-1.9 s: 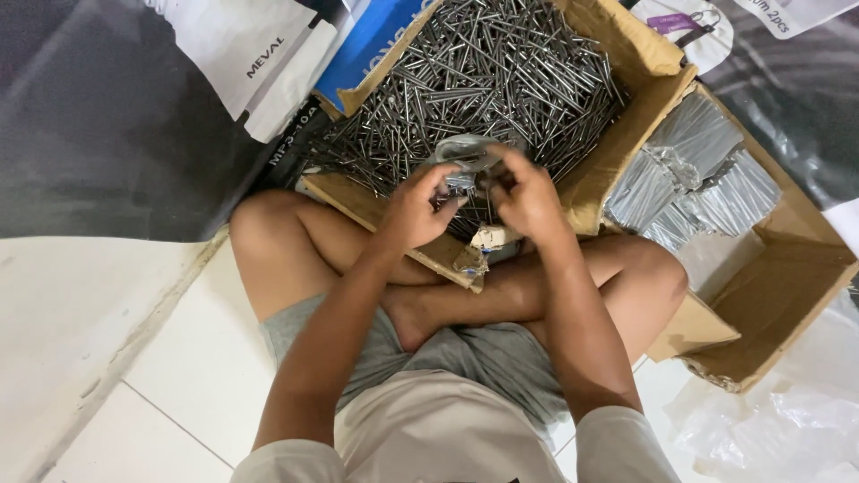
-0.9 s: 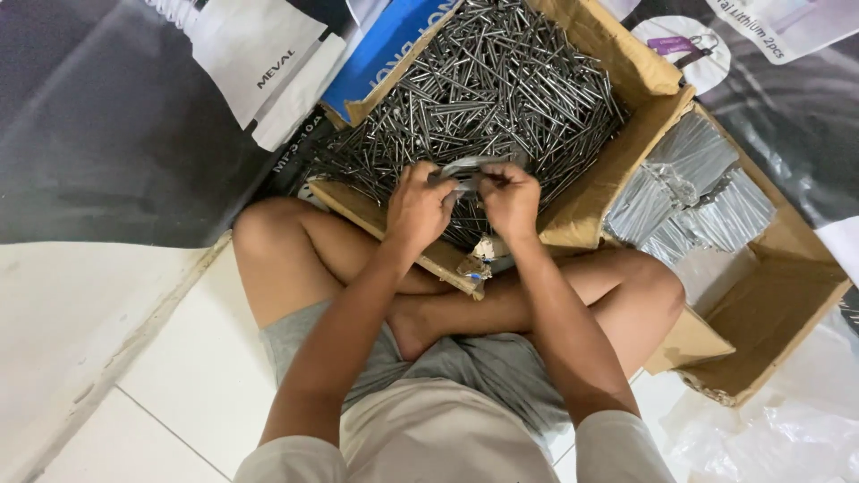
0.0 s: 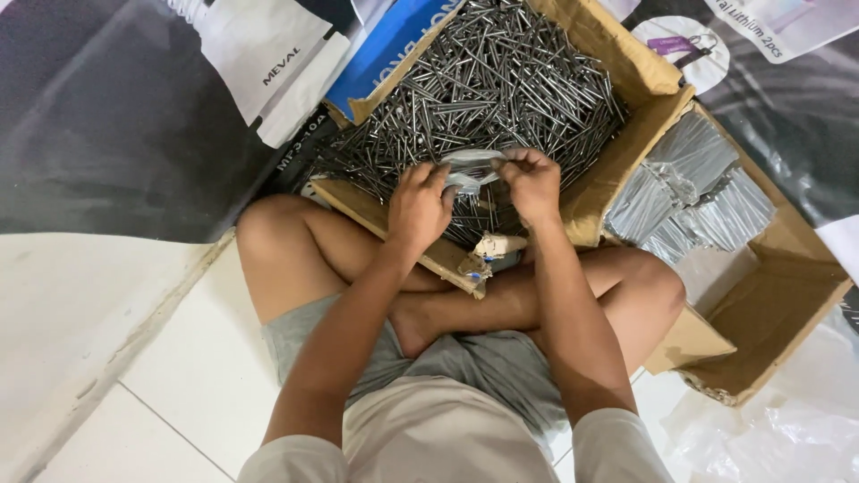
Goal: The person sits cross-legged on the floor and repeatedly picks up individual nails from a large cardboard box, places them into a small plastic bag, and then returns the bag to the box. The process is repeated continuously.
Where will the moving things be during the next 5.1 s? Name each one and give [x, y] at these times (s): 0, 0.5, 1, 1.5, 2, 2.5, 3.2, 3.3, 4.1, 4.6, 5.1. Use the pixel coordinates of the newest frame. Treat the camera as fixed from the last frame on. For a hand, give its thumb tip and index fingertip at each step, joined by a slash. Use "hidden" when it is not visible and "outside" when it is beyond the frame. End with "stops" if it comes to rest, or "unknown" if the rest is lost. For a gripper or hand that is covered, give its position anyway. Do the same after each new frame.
left hand: [454, 190]/[447, 168] [466, 178]/[442, 160] [456, 165]/[446, 159] [459, 199]/[464, 193] [459, 204]/[461, 166] [457, 206]/[457, 175] [451, 198]/[456, 189] [452, 197]/[456, 189] [452, 197]/[454, 194] [458, 200]/[458, 176] [457, 206]/[452, 170]
right hand: [490, 165]/[498, 156] [481, 182]/[487, 169] [492, 173]/[495, 163] [491, 159]/[498, 156] [497, 214]/[497, 200] [471, 233]/[476, 230] [503, 185]/[509, 169] [503, 192]/[502, 177] [476, 182]/[466, 164] [503, 220]/[493, 205] [474, 237]/[480, 231]

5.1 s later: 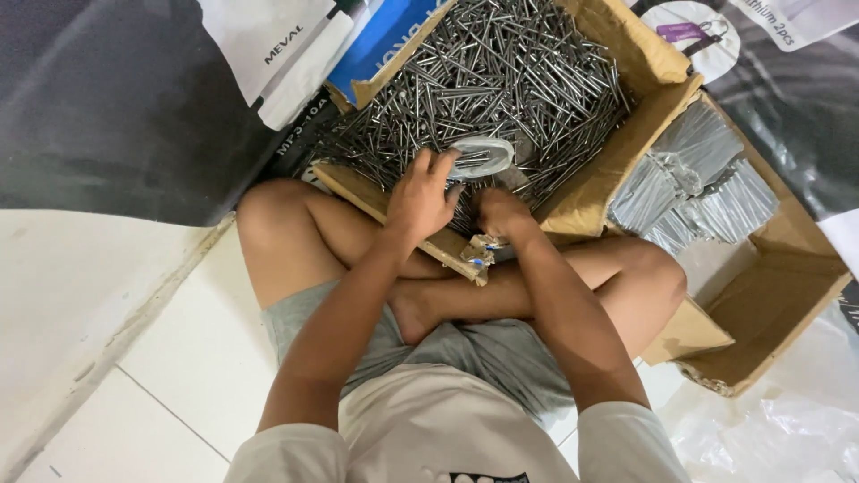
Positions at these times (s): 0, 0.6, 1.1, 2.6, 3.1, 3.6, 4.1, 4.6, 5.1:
small bunch of steel nails: hidden hidden hidden hidden hidden [473, 201] [481, 188] [511, 160] [490, 156]
left hand: [459, 192]/[455, 155] [456, 190]/[455, 157] [458, 188]/[460, 159] [458, 201]/[447, 194] [455, 218]/[448, 203] [467, 210]/[473, 194] [461, 196]/[461, 187] [457, 191]/[455, 162] [459, 203]/[464, 168]
right hand: [476, 225]/[481, 220] [529, 174]/[520, 161] [526, 173]/[515, 157] [470, 225]/[471, 217] [467, 224]/[472, 221] [478, 223]/[476, 209] [510, 196]/[499, 184] [529, 166]/[530, 152] [506, 168]/[502, 154]

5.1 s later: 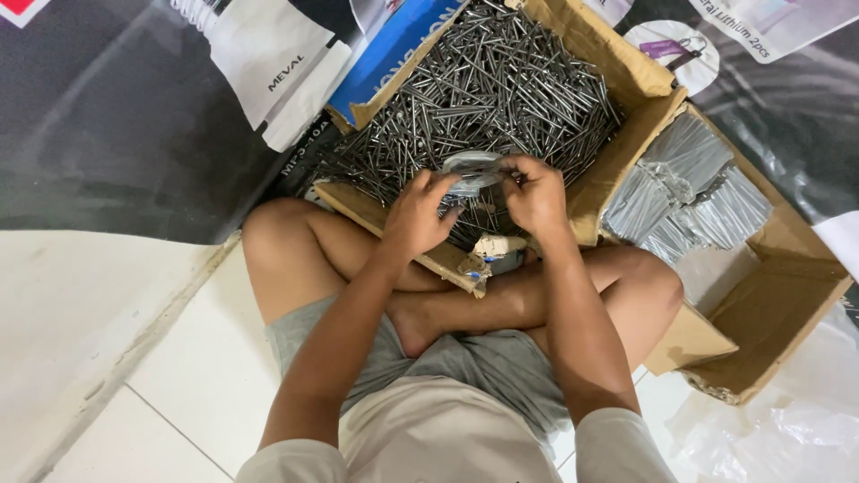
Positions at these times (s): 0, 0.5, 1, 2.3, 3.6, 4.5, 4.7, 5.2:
small bunch of steel nails: hidden hidden hidden [462, 213] [468, 196] [475, 167] hidden hidden
left hand: [455, 215]/[458, 180] [454, 213]/[457, 180] [455, 213]/[456, 181] [453, 239]/[452, 220] [449, 194]/[449, 187] [456, 208]/[456, 175] [456, 210]/[454, 197] [454, 235]/[449, 204]
right hand: [499, 180]/[494, 166] [492, 174]/[484, 162] [484, 172]/[478, 161] [474, 232]/[479, 229] [491, 207]/[485, 195] [482, 175]/[480, 165] [483, 173]/[475, 158] [486, 204]/[479, 194]

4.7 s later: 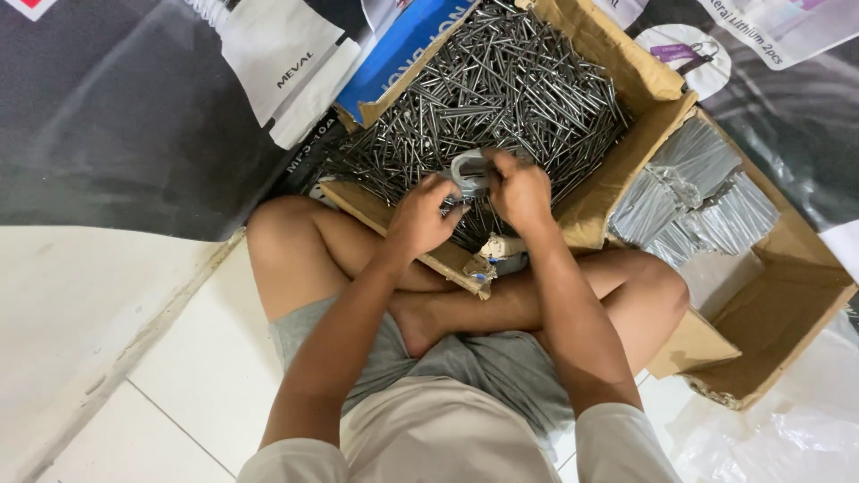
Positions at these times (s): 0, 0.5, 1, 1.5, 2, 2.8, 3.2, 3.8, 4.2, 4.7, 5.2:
small bunch of steel nails: hidden hidden hidden [464, 206] [473, 203] [470, 190] [510, 180] [486, 159] [485, 165] hidden hidden
left hand: [463, 212]/[461, 199] [460, 236]/[455, 206] [449, 235]/[449, 218] [452, 228]/[453, 212] [466, 216]/[467, 208] [462, 198]/[463, 185] [495, 263]/[502, 264] [452, 175]/[459, 165] [459, 199]/[465, 169] [454, 222]/[455, 208] [445, 238]/[454, 221]
right hand: [490, 175]/[483, 160] [493, 207]/[487, 196] [467, 228]/[466, 221] [469, 216]/[473, 209] [473, 212]/[473, 195] [484, 200]/[485, 191] [533, 190]/[533, 184] [509, 168]/[507, 160] [494, 173]/[490, 165] [482, 225]/[479, 215] [469, 238]/[468, 230]

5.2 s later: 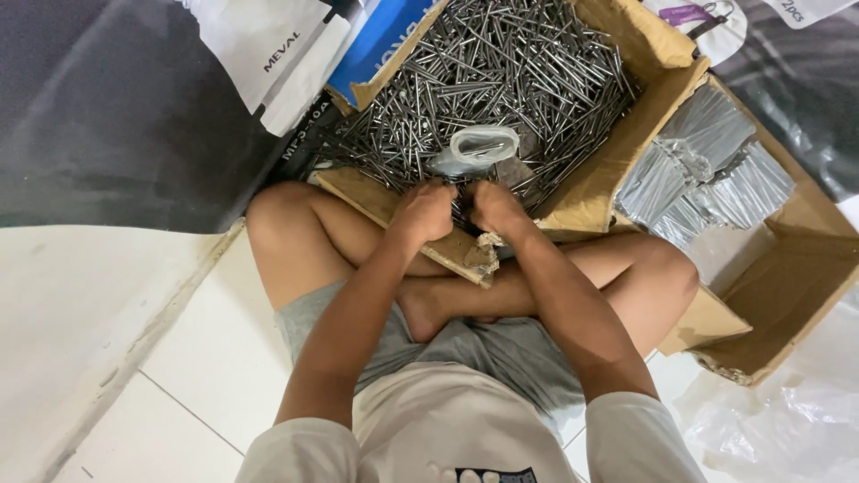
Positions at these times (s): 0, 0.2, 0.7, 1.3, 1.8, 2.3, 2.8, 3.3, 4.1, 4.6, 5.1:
small bunch of steel nails: hidden hidden [475, 194] [471, 172] [513, 152] [490, 147] hidden hidden hidden hidden hidden
left hand: [447, 223]/[455, 205] [446, 221]/[457, 204] [472, 208]/[482, 184] [454, 171]/[453, 160] [460, 183]/[459, 153] [466, 194]/[468, 161] [466, 193]/[468, 157] [462, 220]/[457, 208] [461, 226]/[461, 199] [461, 217]/[464, 192] [463, 189]/[472, 187]
right hand: [472, 222]/[471, 214] [472, 219]/[474, 217] [481, 208]/[481, 194] [491, 196]/[488, 178] [525, 162]/[526, 147] [500, 159]/[495, 140] [496, 156]/[489, 143] [486, 191]/[482, 181] [473, 224]/[481, 220] [484, 203]/[481, 198] [503, 193]/[497, 180]

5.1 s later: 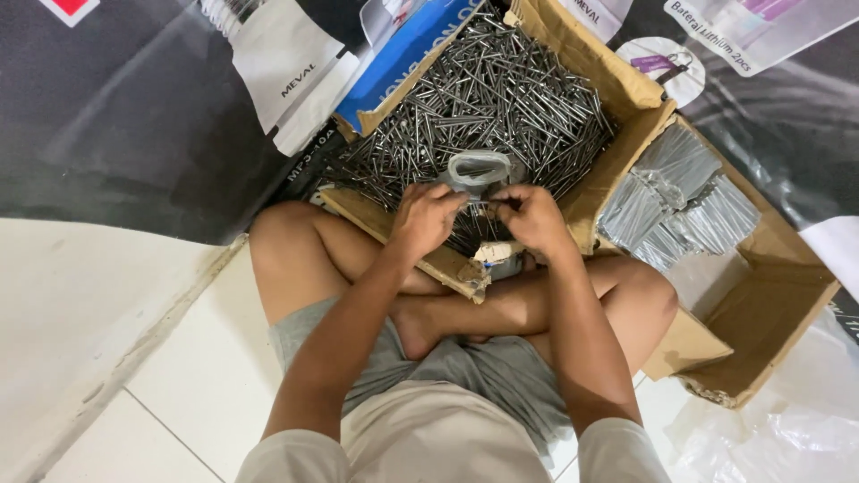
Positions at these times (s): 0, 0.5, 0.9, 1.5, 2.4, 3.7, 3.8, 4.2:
small bunch of steel nails: [481, 201] [492, 181] [501, 170] hidden hidden hidden hidden hidden
small bunch of steel nails: hidden hidden hidden hidden hidden [469, 213] [470, 212] [478, 195]
left hand: [458, 204]/[467, 202] [464, 201]/[474, 180] [462, 206]/[469, 174] [460, 207]/[466, 174] [456, 237]/[457, 217] [460, 225]/[462, 218] [459, 222]/[459, 219] [460, 204]/[464, 191]
right hand: [495, 210]/[489, 198] [513, 192]/[509, 184] [520, 178]/[511, 173] [492, 185]/[489, 171] [475, 227]/[475, 216] [474, 226]/[471, 220] [477, 229]/[475, 220] [501, 201]/[494, 191]

